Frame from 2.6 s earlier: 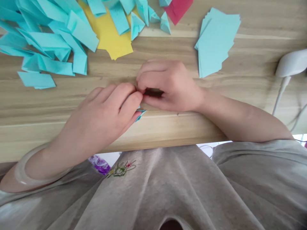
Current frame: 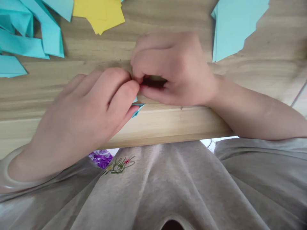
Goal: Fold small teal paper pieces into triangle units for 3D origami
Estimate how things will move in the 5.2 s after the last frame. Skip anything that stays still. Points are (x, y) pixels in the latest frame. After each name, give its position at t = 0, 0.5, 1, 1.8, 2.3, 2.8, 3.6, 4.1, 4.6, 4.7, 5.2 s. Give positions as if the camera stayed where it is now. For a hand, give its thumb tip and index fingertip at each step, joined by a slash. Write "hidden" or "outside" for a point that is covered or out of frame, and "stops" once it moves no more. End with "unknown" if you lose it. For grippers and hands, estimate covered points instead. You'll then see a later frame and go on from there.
left hand: (133, 107)/(133, 93) (133, 107)/(134, 90) (132, 106)/(136, 90) (131, 108)/(137, 91) (130, 110)/(135, 89) (127, 110)/(139, 84) (130, 105)/(132, 91) (130, 106)/(132, 91) (129, 105)/(132, 90) (129, 104)/(132, 90) (128, 104)/(132, 93)
right hand: (141, 78)/(143, 84) (142, 79)/(143, 85) (139, 77)/(144, 84) (142, 79)/(144, 85) (142, 76)/(143, 83) (139, 79)/(143, 84) (135, 82)/(142, 87) stops

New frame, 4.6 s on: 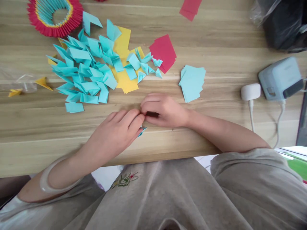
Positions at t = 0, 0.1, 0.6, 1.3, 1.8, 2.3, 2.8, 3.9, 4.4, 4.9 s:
left hand: (139, 127)/(141, 118) (139, 127)/(141, 118) (138, 127)/(141, 120) (136, 127)/(141, 120) (139, 126)/(141, 119) (144, 125)/(142, 116) (142, 125)/(142, 116) (236, 181)/(236, 173) (245, 207)/(233, 194) (240, 215)/(225, 199)
right hand: (144, 115)/(146, 117) (144, 115)/(146, 116) (144, 115)/(147, 117) (144, 115)/(146, 118) (144, 115)/(146, 117) (144, 116)/(147, 117) (144, 116)/(147, 117) (168, 49)/(168, 55) (193, 21)/(184, 35) (198, 18)/(183, 31)

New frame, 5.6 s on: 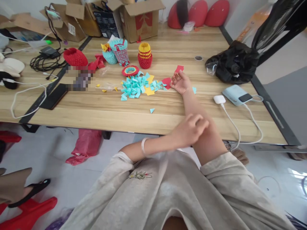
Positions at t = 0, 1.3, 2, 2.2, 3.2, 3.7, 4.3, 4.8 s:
right hand: (180, 70)/(175, 74) (178, 70)/(175, 75) (159, 82)/(161, 87) (155, 91)/(156, 93) (157, 90)/(160, 95) (157, 90)/(160, 96) (156, 92)/(158, 95) (157, 92)/(158, 95)

